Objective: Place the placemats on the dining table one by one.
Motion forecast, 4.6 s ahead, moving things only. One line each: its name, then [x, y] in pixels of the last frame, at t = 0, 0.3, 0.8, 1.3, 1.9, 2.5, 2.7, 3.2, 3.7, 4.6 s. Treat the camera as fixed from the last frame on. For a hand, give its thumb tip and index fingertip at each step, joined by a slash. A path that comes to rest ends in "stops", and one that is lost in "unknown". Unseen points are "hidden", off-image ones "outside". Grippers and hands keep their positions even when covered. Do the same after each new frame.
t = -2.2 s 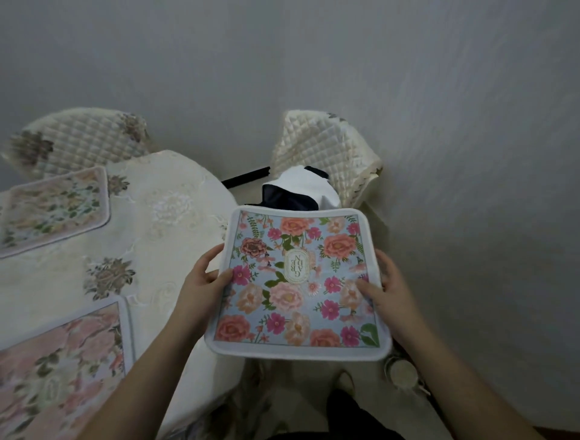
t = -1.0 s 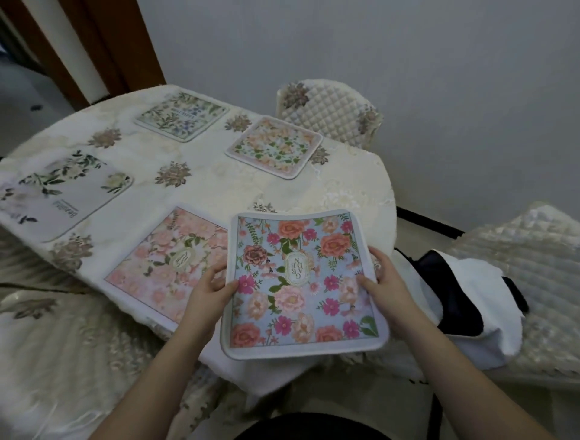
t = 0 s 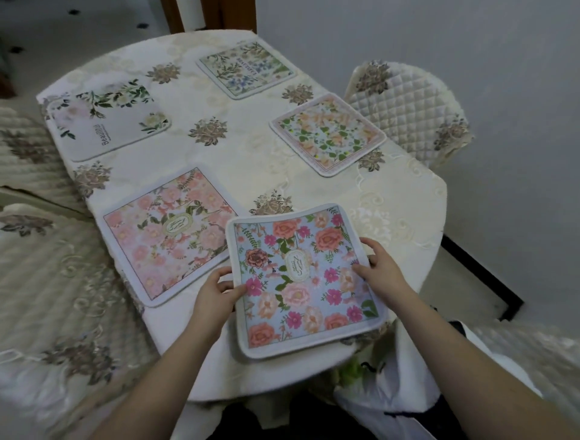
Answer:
blue placemat with pink flowers: [304, 278] [326, 264] [333, 267] [333, 268] [327, 268] stops
left hand: [249, 281]/[237, 269] [278, 284]/[266, 278] [284, 294]/[281, 292] [276, 291]/[275, 296] [290, 275]/[279, 257] [295, 272]/[282, 249] [298, 269]/[281, 249] [322, 288]/[321, 262] [267, 281]/[267, 253] [271, 294]/[272, 264]
right hand: [354, 264]/[358, 240] [374, 238]/[370, 219] [374, 236]/[370, 226] [375, 240]/[373, 230] [310, 261]/[308, 239] [369, 257]/[375, 237] [371, 272]/[382, 254] [369, 293]/[371, 267] [321, 289]/[332, 270] [311, 339]/[316, 336]

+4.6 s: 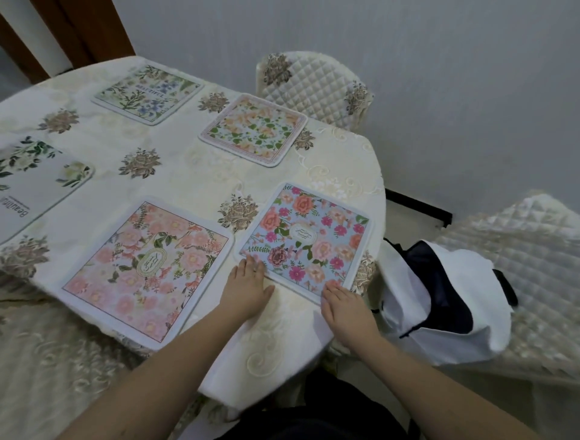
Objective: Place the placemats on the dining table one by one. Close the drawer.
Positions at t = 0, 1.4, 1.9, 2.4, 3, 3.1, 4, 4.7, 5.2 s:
left hand: [273, 282]/[261, 258] [288, 228]/[278, 211] [310, 279]/[303, 260] [309, 327]/[306, 298] [388, 429]/[373, 358] outside/[385, 374] outside outside unknown
right hand: [323, 301]/[325, 299] [334, 220]/[337, 203] [329, 274]/[336, 258] [327, 332]/[335, 308] outside/[433, 436] outside outside outside outside

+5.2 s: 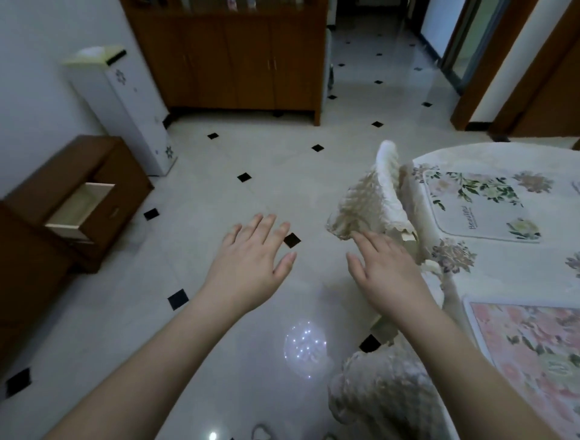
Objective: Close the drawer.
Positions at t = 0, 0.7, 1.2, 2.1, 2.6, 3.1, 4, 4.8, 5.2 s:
left hand: [292, 251]/[286, 217] [101, 203]/[98, 183] [112, 161]/[105, 148] [67, 119]/[59, 113] [29, 118]/[25, 118] [46, 122]/[37, 122] [51, 148]/[41, 142] [89, 189]/[76, 187] [99, 201]/[91, 202]
right hand: [351, 254]/[356, 242] [154, 201]/[173, 193] [155, 160]/[166, 155] [110, 119]/[108, 108] [64, 116]/[63, 109] [67, 109]/[71, 111] [57, 136]/[52, 134] [88, 176]/[81, 175] [100, 187]/[95, 189]

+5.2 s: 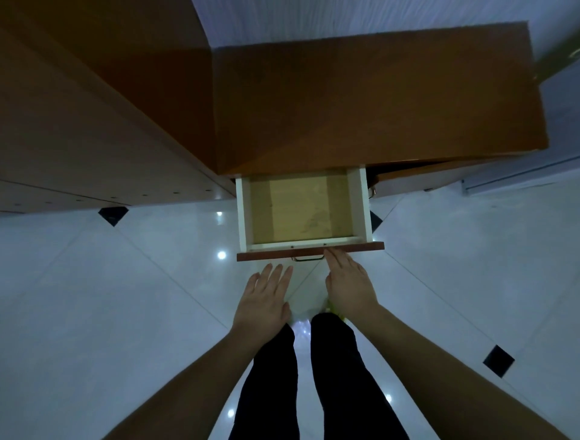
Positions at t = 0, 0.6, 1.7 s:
wooden drawer with metal handle: [305, 216] [305, 216] [302, 180]
left hand: [287, 307]/[287, 273] [243, 248]/[264, 259] [231, 176]/[260, 189]
right hand: [331, 274]/[328, 251] [339, 240]/[334, 241] [361, 165]/[333, 177]

